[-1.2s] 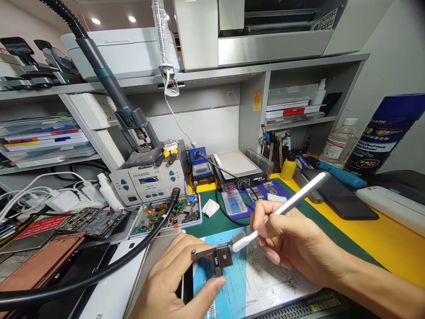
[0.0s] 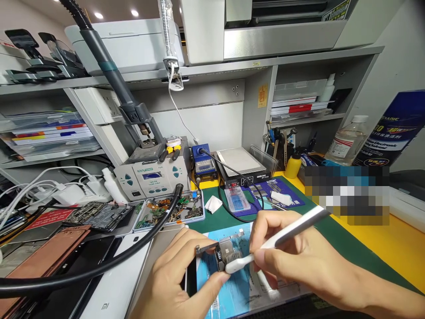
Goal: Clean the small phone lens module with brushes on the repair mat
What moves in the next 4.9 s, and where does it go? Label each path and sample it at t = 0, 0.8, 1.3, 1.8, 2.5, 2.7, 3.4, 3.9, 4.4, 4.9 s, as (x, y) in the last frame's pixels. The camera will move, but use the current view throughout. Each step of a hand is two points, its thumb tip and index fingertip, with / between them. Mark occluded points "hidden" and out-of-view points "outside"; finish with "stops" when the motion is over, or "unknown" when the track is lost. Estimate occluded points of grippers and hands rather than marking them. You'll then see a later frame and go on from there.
white and grey toothbrush: (276, 241) (278, 233) (282, 225) (287, 224) (270, 232) (271, 230) (279, 223) (276, 222) stops
right hand: (254, 261)/(264, 261) (257, 258)/(261, 255) (259, 249)/(268, 251) (259, 249)/(270, 250) (252, 248)/(260, 250) (251, 246)/(259, 248) (253, 245)/(262, 249) (244, 238)/(253, 243) (241, 237)/(252, 247) (240, 241)/(251, 247)

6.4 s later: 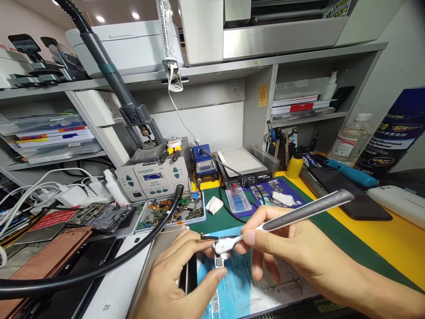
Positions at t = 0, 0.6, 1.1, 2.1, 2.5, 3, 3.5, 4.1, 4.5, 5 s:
white and grey toothbrush: (279, 222) (280, 220) (276, 213) (279, 220) (282, 216) (293, 225) (283, 214) (286, 219) (293, 227) (293, 229)
right hand: (242, 233)/(249, 242) (241, 230)/(249, 239) (244, 216)/(252, 227) (240, 233)/(245, 235) (248, 231)/(251, 233) (246, 229)/(252, 239) (249, 231)/(241, 234) (251, 236)/(250, 246) (252, 242)/(251, 256) (255, 248)/(252, 260)

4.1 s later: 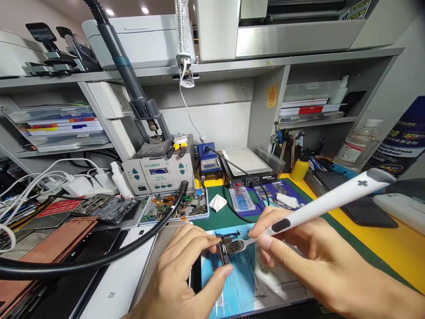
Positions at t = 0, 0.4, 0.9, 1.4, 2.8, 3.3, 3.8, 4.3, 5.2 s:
white and grey toothbrush: (296, 219) (303, 227) (303, 229) (304, 227) (296, 215) (282, 207) (301, 220) stops
left hand: (219, 262)/(220, 252) (220, 261)/(223, 251) (224, 264)/(226, 252) (224, 265)/(228, 251) (222, 267)/(227, 252) (223, 264)/(227, 247) (224, 268)/(227, 248) (225, 266)/(228, 247) (226, 268)/(229, 251)
right hand: (260, 234)/(257, 244) (261, 239)/(259, 253) (263, 245)/(260, 257) (262, 244)/(260, 254) (258, 232)/(258, 244) (254, 225)/(256, 239) (261, 237)/(260, 251) (262, 237)/(261, 252) (262, 235)/(259, 247)

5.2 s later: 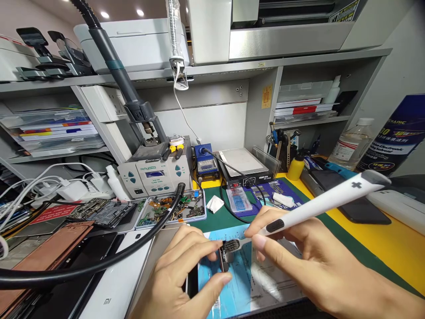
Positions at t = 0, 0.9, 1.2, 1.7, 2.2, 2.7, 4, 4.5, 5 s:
white and grey toothbrush: (294, 217) (311, 223) (297, 259) (309, 254) (306, 253) (302, 251) (310, 239) (287, 208) (281, 218)
small phone module with flex cable: (224, 256) (221, 247) (221, 249) (228, 254) (229, 254) (231, 257) (226, 251) (222, 245) (222, 249)
left hand: (222, 269)/(224, 253) (217, 263)/(216, 245) (211, 264)/(214, 246) (215, 269)/(220, 248) (216, 265)/(222, 251) (216, 269)/(226, 254) (212, 262)/(218, 250) (210, 258)/(216, 248) (210, 260)/(214, 251)
right hand: (256, 236)/(253, 248) (257, 216)/(250, 222) (249, 247)/(240, 242) (245, 247)/(248, 242) (242, 250)/(249, 243) (248, 254)/(253, 247) (251, 232)/(257, 235) (264, 203)/(254, 215) (258, 221)/(258, 237)

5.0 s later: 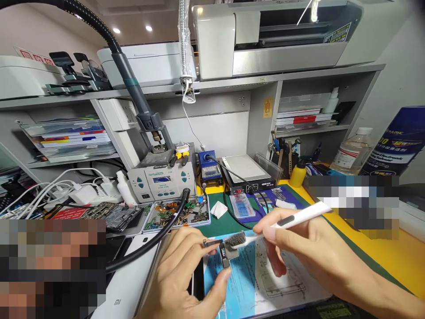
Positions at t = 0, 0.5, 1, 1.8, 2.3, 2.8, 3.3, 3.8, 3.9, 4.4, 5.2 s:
white and grey toothbrush: (282, 223) (306, 244) (299, 238) (306, 246) (306, 245) (307, 240) stops
small phone module with flex cable: (227, 253) (227, 256) (226, 256) (229, 261) (229, 262) stops
left hand: (215, 263)/(220, 254) (219, 269)/(224, 260) (218, 269)/(222, 259) (219, 271)/(226, 262) (220, 273)/(226, 262) (220, 272)/(228, 260) (224, 277)/(229, 264) stops
right hand: (261, 226)/(261, 242) (262, 247)/(271, 265) (262, 254)/(261, 259) (265, 265)/(265, 270) (267, 260)/(267, 271) (271, 256)/(273, 275) (270, 251)/(271, 266) (270, 253)/(271, 269) (270, 254)/(270, 268) (269, 252)/(268, 266) (266, 252)/(269, 267)

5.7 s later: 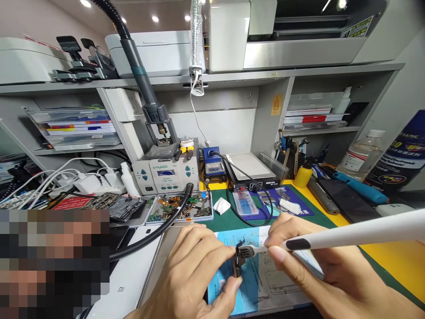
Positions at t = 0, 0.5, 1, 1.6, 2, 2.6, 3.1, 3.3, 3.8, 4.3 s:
white and grey toothbrush: (320, 240) (317, 244) (319, 239) (293, 211) (287, 209) (300, 217) (311, 225) (312, 223) (316, 229) (313, 228)
small phone module with flex cable: (238, 259) (234, 260) (233, 260) (233, 257) (235, 256) (238, 266) stops
left hand: (227, 271)/(235, 258) (229, 274)/(231, 261) (228, 271)/(232, 259) (226, 268)/(229, 252) (227, 269)/(230, 253) (228, 274)/(235, 257) (232, 280)/(238, 262) stops
right hand: (277, 253)/(275, 262) (273, 257)/(278, 269) (274, 249)/(276, 263) (267, 229)/(277, 245) (264, 225)/(275, 237) (269, 232)/(276, 249) (275, 241)/(275, 260) (278, 242)/(279, 262) (277, 247)/(282, 266) (275, 244)/(279, 264)

